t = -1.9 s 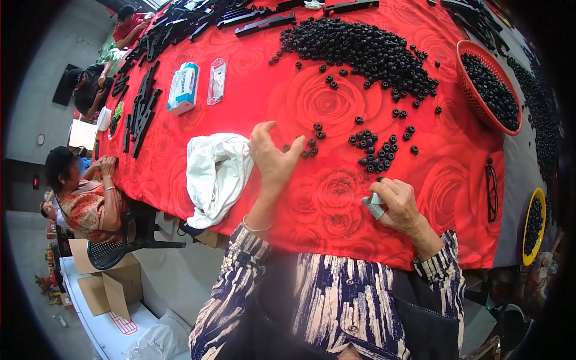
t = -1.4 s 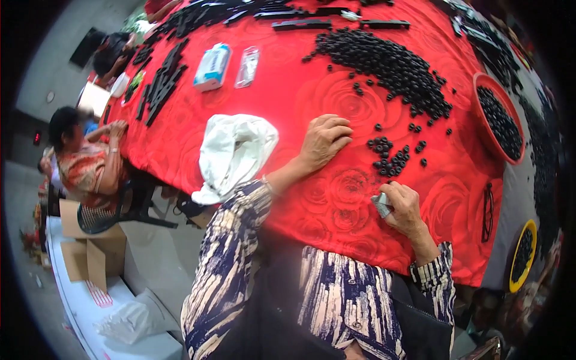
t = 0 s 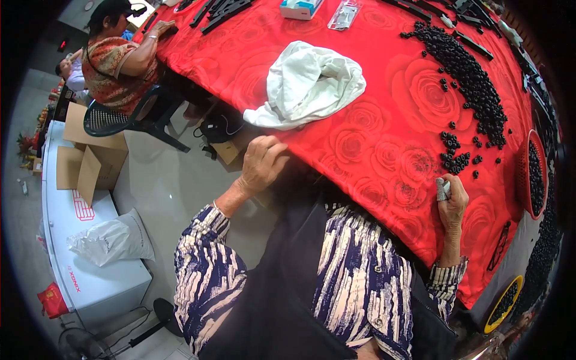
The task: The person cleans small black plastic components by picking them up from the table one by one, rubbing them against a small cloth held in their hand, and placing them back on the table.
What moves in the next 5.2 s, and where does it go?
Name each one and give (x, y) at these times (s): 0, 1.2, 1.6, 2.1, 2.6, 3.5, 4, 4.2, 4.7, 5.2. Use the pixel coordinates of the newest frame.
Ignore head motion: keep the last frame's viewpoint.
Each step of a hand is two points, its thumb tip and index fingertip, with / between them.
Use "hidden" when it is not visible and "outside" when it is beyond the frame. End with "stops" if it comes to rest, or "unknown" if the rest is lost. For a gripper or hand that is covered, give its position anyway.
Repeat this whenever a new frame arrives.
small metal trimming blade: (447, 188) (471, 189) (467, 192) (465, 192) (465, 191) (460, 189) (443, 203) (440, 208) (448, 182) (446, 180)
round black plastic component: hidden hidden hidden hidden (415, 133) (442, 171) (435, 190) (434, 194) (442, 178) (439, 180)
left hand: (284, 157)/(285, 144) (446, 178)/(455, 165) (418, 129)/(420, 123) (419, 151)/(422, 133) (410, 135)/(415, 127) (439, 164)/(442, 164) (435, 181)/(432, 187) (433, 188)/(429, 193) (439, 172)/(442, 178) (437, 173)/(440, 179)
right hand: (439, 182)/(444, 179) (464, 179)/(465, 179) (458, 184)/(463, 182) (455, 185)/(460, 181) (456, 185)/(461, 181) (446, 182)/(461, 170) (429, 197)/(441, 177) (428, 202)/(438, 181) (447, 190)/(447, 177) (446, 188)/(448, 177)

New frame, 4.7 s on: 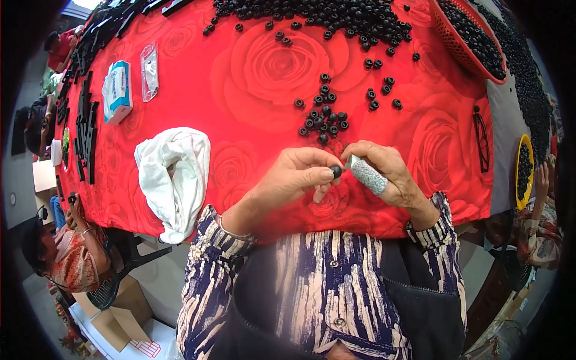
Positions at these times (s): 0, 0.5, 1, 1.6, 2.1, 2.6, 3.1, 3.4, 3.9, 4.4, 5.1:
small metal trimming blade: (350, 162) (349, 158) (346, 154) (346, 157) (347, 158) (364, 161) (351, 179) (351, 180) (357, 186) (357, 158) (346, 161)
round black plastic component: (336, 171) (339, 165) (339, 162) (342, 166) (330, 156) (326, 152) (330, 153) (332, 158) (334, 163) (334, 161) (339, 166)
left hand: (325, 171)/(338, 166) (328, 165)/(341, 161) (326, 159)/(340, 157) (328, 165)/(339, 156) (318, 154)/(329, 152) (316, 156)/(323, 148) (321, 162)/(328, 152) (322, 164)/(330, 155) (330, 172)/(333, 158) (329, 166)/(336, 158) (332, 171)/(337, 166)
right hand: (353, 175)/(346, 156) (353, 168)/(349, 152) (351, 165)/(348, 151) (351, 168)/(346, 154) (351, 167)/(347, 154) (349, 180)/(350, 149) (343, 189)/(340, 150) (344, 190)/(339, 151) (349, 189)/(341, 156) (357, 174)/(350, 145) (351, 175)/(345, 154)

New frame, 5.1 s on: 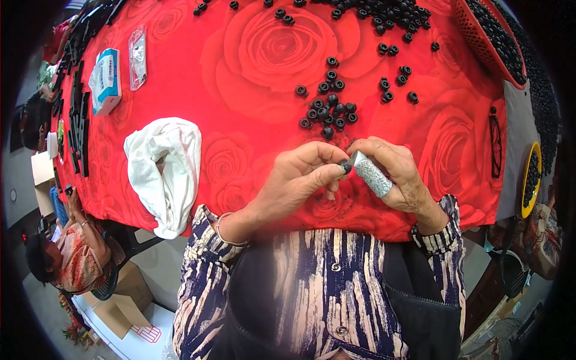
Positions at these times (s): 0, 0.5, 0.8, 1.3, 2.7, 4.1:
small metal trimming blade: (354, 158) (354, 160) (360, 174) (364, 187) (368, 183) (380, 204)
round black plastic component: (346, 166) (346, 167) (333, 145) (350, 172) (273, 113) (273, 113)
round black plastic component: (305, 123) (305, 123) (305, 123) (305, 123) (347, 164) (351, 182)
left hand: (337, 170)/(343, 163) (335, 165)/(345, 165) (320, 142)/(334, 142) (336, 163)/(352, 168) (334, 169)/(346, 156) (341, 177)/(350, 183)
right hand: (358, 174)/(353, 151) (358, 176)/(353, 152) (359, 187)/(353, 171) (353, 184)/(353, 159) (350, 177)/(356, 153) (354, 198)/(350, 170)

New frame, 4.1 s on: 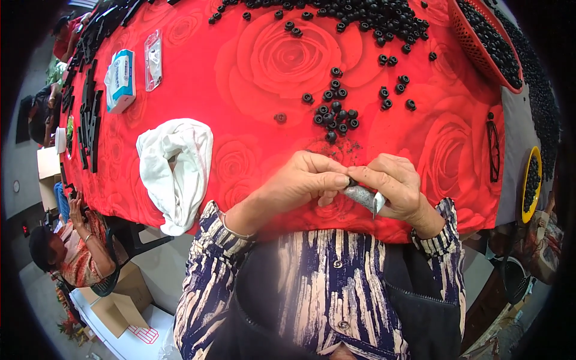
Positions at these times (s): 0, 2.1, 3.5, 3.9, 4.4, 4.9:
small metal trimming blade: (378, 202) (357, 158) (368, 174) (366, 169) (377, 165) (368, 185)
round black plastic component: (351, 182) (348, 164) (288, 121) (281, 118) stops
round black plastic component: (306, 152) (306, 152) (306, 152) (320, 156) (337, 161) (347, 169)
left hand: (342, 178)/(350, 183) (337, 166)/(349, 162) (292, 129)/(290, 120) (306, 148)/(290, 141) (329, 159)/(334, 149) (336, 169)/(345, 164)
right hand: (354, 197)/(349, 170) (362, 171)/(358, 152) (350, 167)/(361, 160) (355, 165)/(360, 154) (355, 170)/(360, 151) (352, 183)/(352, 159)

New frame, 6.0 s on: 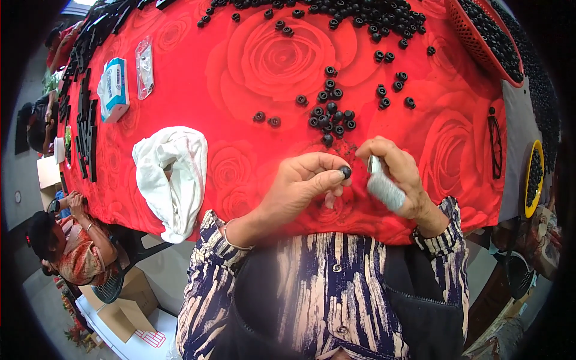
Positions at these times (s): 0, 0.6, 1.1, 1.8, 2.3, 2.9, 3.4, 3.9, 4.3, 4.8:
small metal trimming blade: (373, 165) (354, 164) (354, 164) (368, 156) (361, 188) (362, 173) (370, 169) (366, 184) (371, 198) (359, 155)
round black plastic component: (346, 172) (346, 172) (345, 173) (335, 160) (345, 173) hidden hidden (290, 136) stops
round black plastic component: (328, 139) (328, 139) (328, 139) (328, 139) (328, 139) (328, 139) (336, 153) (348, 172) stops
left hand: (335, 175)/(346, 170) (335, 175)/(345, 168) (335, 175)/(345, 170) (321, 157)/(333, 152) (334, 170)/(344, 172) (320, 148)/(315, 138) (330, 156)/(326, 143) (336, 170)/(345, 165) stops
right hand: (362, 181)/(361, 154) (359, 179)/(353, 156) (359, 180)/(353, 158) (365, 170)/(363, 152) (348, 191)/(347, 163) (355, 172)/(357, 159) (356, 171)/(360, 156) (352, 184)/(351, 163) (354, 186)/(356, 168) (363, 173)/(356, 146)

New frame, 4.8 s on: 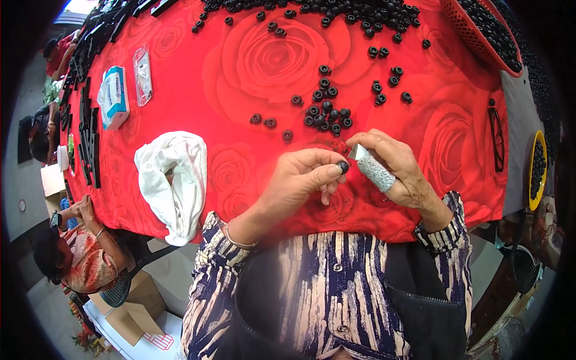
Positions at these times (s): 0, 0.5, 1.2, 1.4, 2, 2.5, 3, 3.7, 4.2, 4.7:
small metal trimming blade: (356, 152) (351, 157) (370, 160) (362, 171) (366, 179) (362, 178) (365, 180) (363, 204) (376, 204) (373, 203)
round black plastic component: (342, 166) (343, 167) (337, 157) (344, 165) (299, 137) hidden hidden hidden hidden hidden
round black plastic component: (296, 100) (296, 100) (296, 100) (296, 100) (296, 100) (312, 124) (328, 151) (342, 178) (351, 197) (348, 170)
left hand: (333, 165)/(344, 164) (331, 165)/(343, 163) (322, 152)/(338, 151) (328, 158)/(344, 161) (296, 143)/(295, 136) (295, 117)/(297, 95) (321, 153)/(322, 139) (342, 188)/(346, 182) (345, 197)/(347, 199) (336, 172)/(347, 166)
right hand: (361, 170)/(353, 144) (359, 173)/(350, 149) (360, 181)/(355, 160) (348, 180)/(346, 154) (347, 173)/(355, 162) (347, 175)/(351, 163) (347, 176)/(355, 161) (347, 198)/(346, 179) (352, 209)/(350, 192) (356, 188)/(355, 166)

